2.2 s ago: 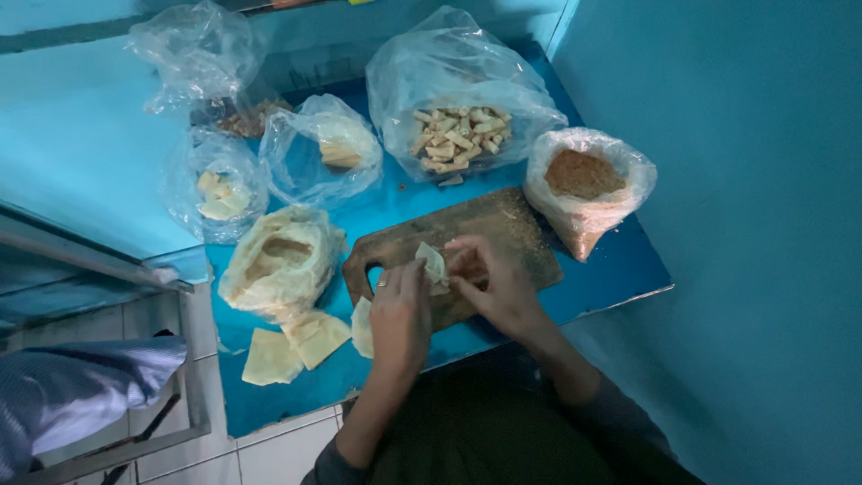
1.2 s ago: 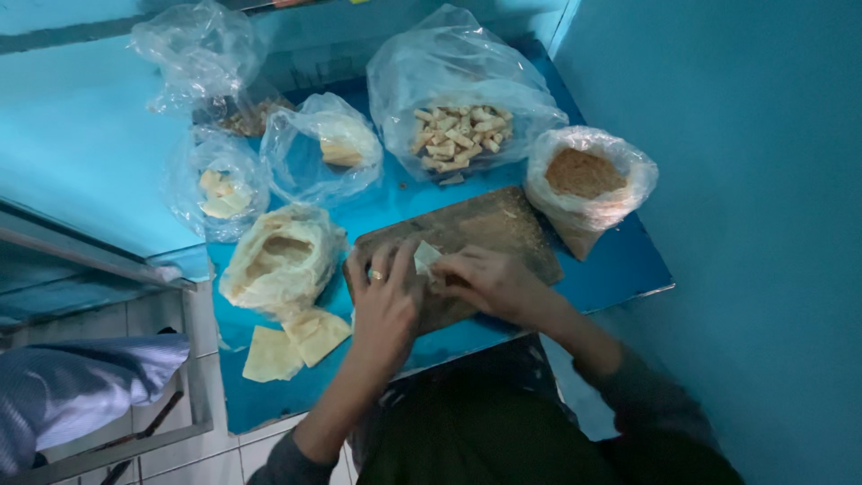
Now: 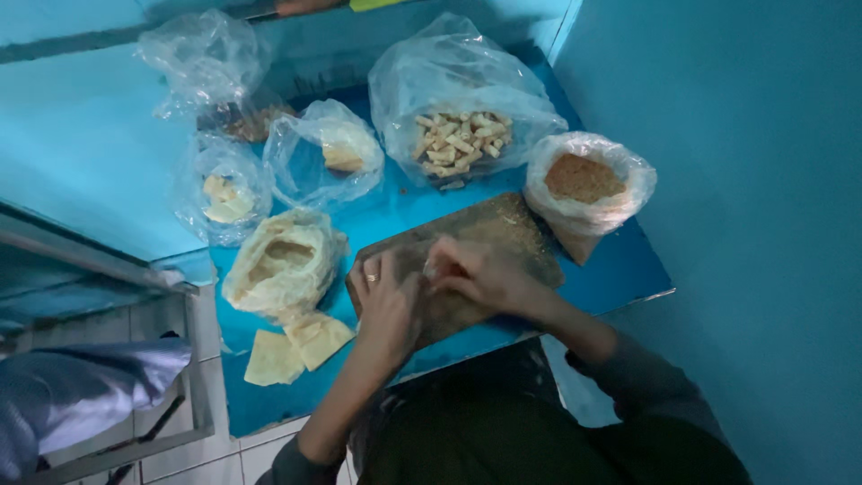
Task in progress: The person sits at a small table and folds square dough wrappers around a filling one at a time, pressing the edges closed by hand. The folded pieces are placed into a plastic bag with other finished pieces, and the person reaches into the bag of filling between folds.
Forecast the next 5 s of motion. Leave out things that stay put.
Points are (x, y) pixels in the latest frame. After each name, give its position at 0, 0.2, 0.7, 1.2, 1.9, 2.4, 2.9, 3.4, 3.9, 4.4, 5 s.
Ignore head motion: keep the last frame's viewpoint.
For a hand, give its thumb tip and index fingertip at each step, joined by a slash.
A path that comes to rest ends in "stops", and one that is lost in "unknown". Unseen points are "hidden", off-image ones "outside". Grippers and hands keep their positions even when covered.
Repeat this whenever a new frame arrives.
square dough wrapper: (362, 331) (362, 331) (362, 331) (362, 331) (362, 331) (389, 343) (354, 340) (478, 226) (485, 214) (490, 221) (438, 286)
left hand: (418, 296)/(421, 278) (426, 286)/(423, 277) (423, 292)/(424, 276) (422, 282)/(421, 267) (338, 320)/(317, 298) (357, 343)/(367, 313) (353, 349)/(337, 324) (341, 363)/(309, 342) (356, 360)/(342, 340) (386, 330)/(365, 299) (419, 313)/(407, 282)
right hand: (439, 282)/(434, 260) (440, 281)/(436, 264) (440, 281)/(435, 264) (444, 270)/(439, 250) (423, 236)/(417, 196) (474, 144)/(448, 119) (378, 343)/(362, 301) (483, 235)/(478, 212) (487, 220)/(484, 203) (507, 230)/(502, 206) (432, 268)/(421, 252)

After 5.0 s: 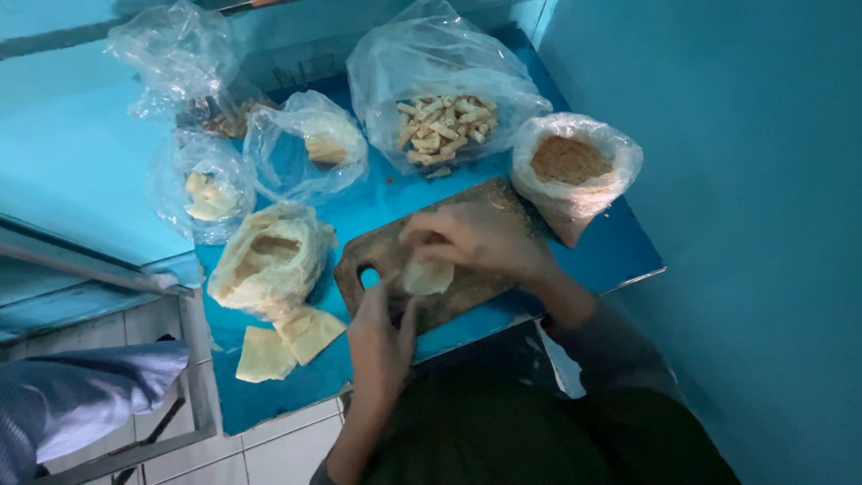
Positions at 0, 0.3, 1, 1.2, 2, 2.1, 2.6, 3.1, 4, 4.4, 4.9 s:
left hand: (413, 304)/(399, 274) (416, 308)/(415, 282) (448, 304)/(432, 283) (452, 305)/(434, 283) (452, 312)/(433, 285) (450, 310)/(430, 284) (445, 314)/(425, 289) (394, 303)/(385, 293) (407, 294)/(394, 293) (409, 295)/(398, 293) (413, 293)/(408, 290)
right hand: (423, 258)/(412, 242) (450, 272)/(434, 252) (319, 250)/(304, 246) (321, 249)/(316, 255) (446, 283)/(427, 243) (448, 282)/(427, 246) (540, 163)/(538, 144) (547, 176)/(542, 153) (437, 289)/(428, 272) (479, 246)/(460, 230) (554, 178)/(542, 141)

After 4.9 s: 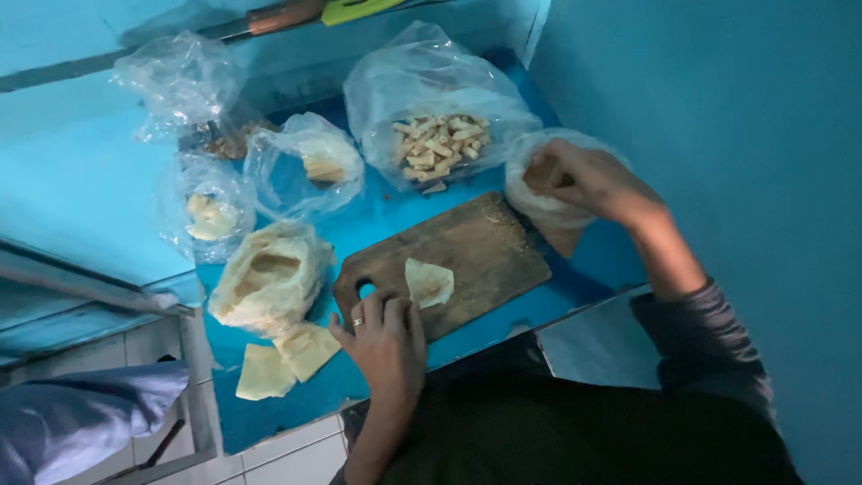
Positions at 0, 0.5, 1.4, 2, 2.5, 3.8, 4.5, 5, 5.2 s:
square dough wrapper: (428, 283) (428, 283) (422, 279) (420, 275) (414, 268) (413, 266) (414, 261) (410, 265) (417, 257)
left hand: (412, 307)/(407, 305) (412, 305)/(405, 302) (416, 299)/(412, 289) (411, 296)/(408, 282) (409, 283)/(403, 272) (409, 283)/(407, 271) (406, 277)/(400, 251) (297, 341)/(253, 323) (291, 346)/(250, 336)
right hand: (549, 191)/(535, 156) (430, 289)/(425, 269) (442, 289)/(437, 260) (441, 306)/(432, 283) (432, 288)/(419, 267) (433, 281)/(420, 261) (426, 275)/(418, 259) (406, 248)/(397, 227) (405, 233)/(400, 200)

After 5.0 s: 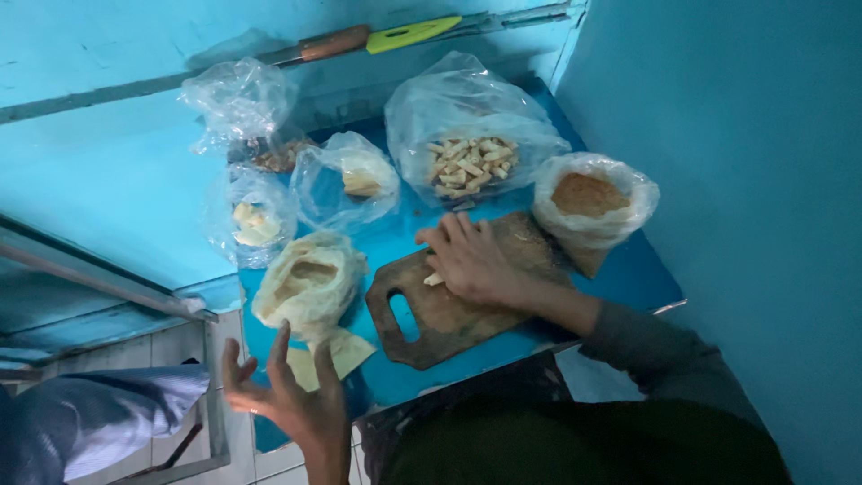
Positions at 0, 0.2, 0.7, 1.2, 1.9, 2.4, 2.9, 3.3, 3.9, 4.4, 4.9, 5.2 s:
square dough wrapper: (434, 279) (441, 272) (450, 188) (458, 318) (452, 312) (455, 312) (451, 312) (449, 314) (459, 311) (460, 310) (454, 309) (448, 305)
left hand: (322, 347)/(283, 328) (316, 352)/(279, 340) (320, 374)/(304, 362) (443, 335)/(444, 315) (431, 328)/(433, 309) (437, 341)/(444, 318) (432, 343)/(442, 319) (428, 348)/(439, 320) (440, 342)/(451, 315) (442, 340)/(449, 315) (433, 338)/(443, 310) (434, 328)/(437, 306)
right hand: (429, 263)/(422, 242) (430, 248)/(427, 216) (454, 202)/(445, 179) (453, 317)/(431, 284) (448, 306)/(434, 277) (587, 227)/(583, 203) (483, 310)/(454, 302) (511, 268)/(509, 255) (395, 272)/(352, 264) (430, 299)/(398, 298) (476, 306)/(457, 284) (458, 320)/(450, 306)

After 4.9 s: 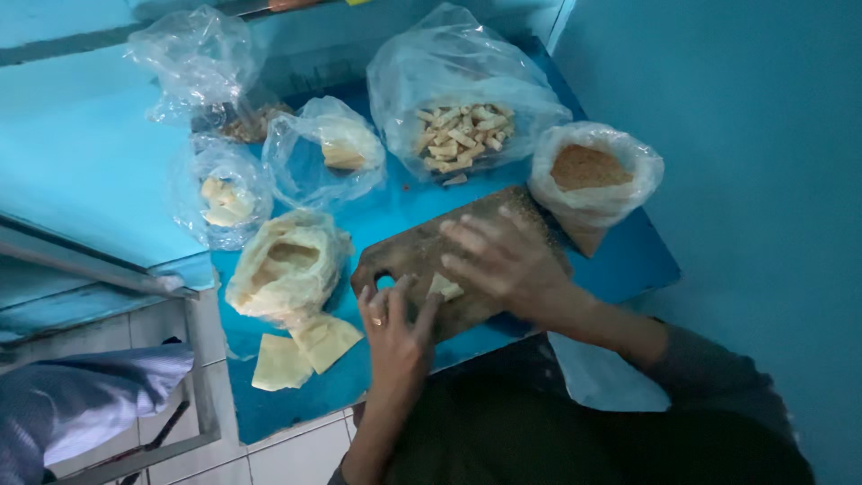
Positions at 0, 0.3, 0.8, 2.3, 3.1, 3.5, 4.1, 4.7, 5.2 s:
square dough wrapper: (444, 287) (439, 283) (439, 292) (440, 307) (460, 195) hidden hidden hidden hidden
small stack of dough wrappers: (329, 341) (329, 341) (329, 341) (329, 341) (329, 341) (329, 341) (329, 341) (347, 352) (351, 362)
left hand: (424, 317)/(433, 289) (424, 308)/(427, 285) (424, 300)/(419, 290) (430, 320)/(429, 294) (347, 339)/(322, 334) (324, 345)/(309, 340) (326, 353)/(303, 323) (329, 354)/(319, 315) (332, 367)/(315, 341)
right hand: (468, 285)/(448, 263) (449, 299)/(441, 285) (451, 297)/(439, 281) (453, 301)/(428, 265) (464, 199)/(457, 166) (418, 237)/(400, 215) (452, 215)/(431, 195) (474, 123)/(459, 102) (356, 375)/(323, 321)

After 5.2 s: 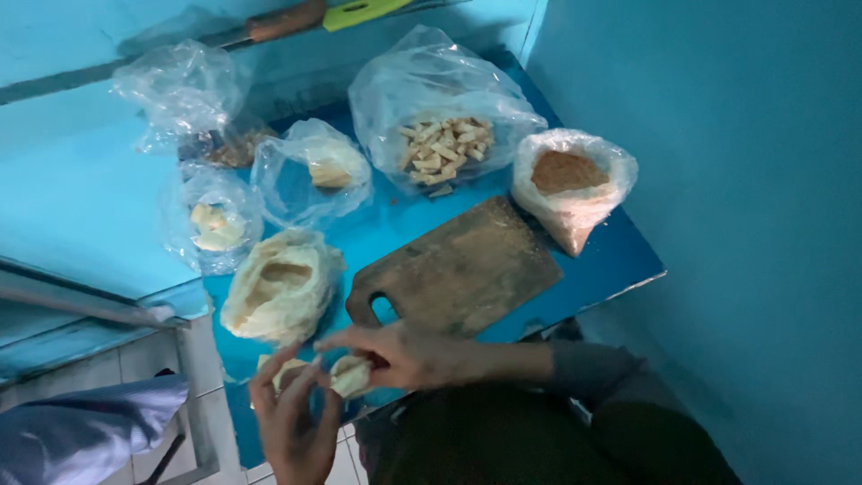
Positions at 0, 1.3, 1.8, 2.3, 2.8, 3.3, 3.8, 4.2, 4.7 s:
small stack of dough wrappers: (350, 375) (402, 222) (416, 214) (433, 195) (478, 196) (489, 91) (490, 152) (490, 212) (438, 184)
large clear plastic bag of rolled pieces: (442, 116) (440, 98) (435, 100) (437, 107) (434, 124) (422, 68) (433, 129) stops
left hand: (331, 386)/(313, 360) (388, 129)/(393, 146) (385, 130)/(398, 136) (394, 150)/(413, 160) (404, 207)/(397, 184) (380, 96)/(378, 90) (397, 229)/(395, 224) (400, 230)/(396, 228) (410, 231)/(407, 216)
right hand: (356, 391)/(319, 339) (396, 217)/(391, 202) (425, 206)/(426, 200) (445, 198)/(439, 190) (490, 188)/(478, 170) (495, 72)/(495, 75) (490, 175)/(490, 163) (506, 204)/(495, 177) (452, 184)/(443, 162)

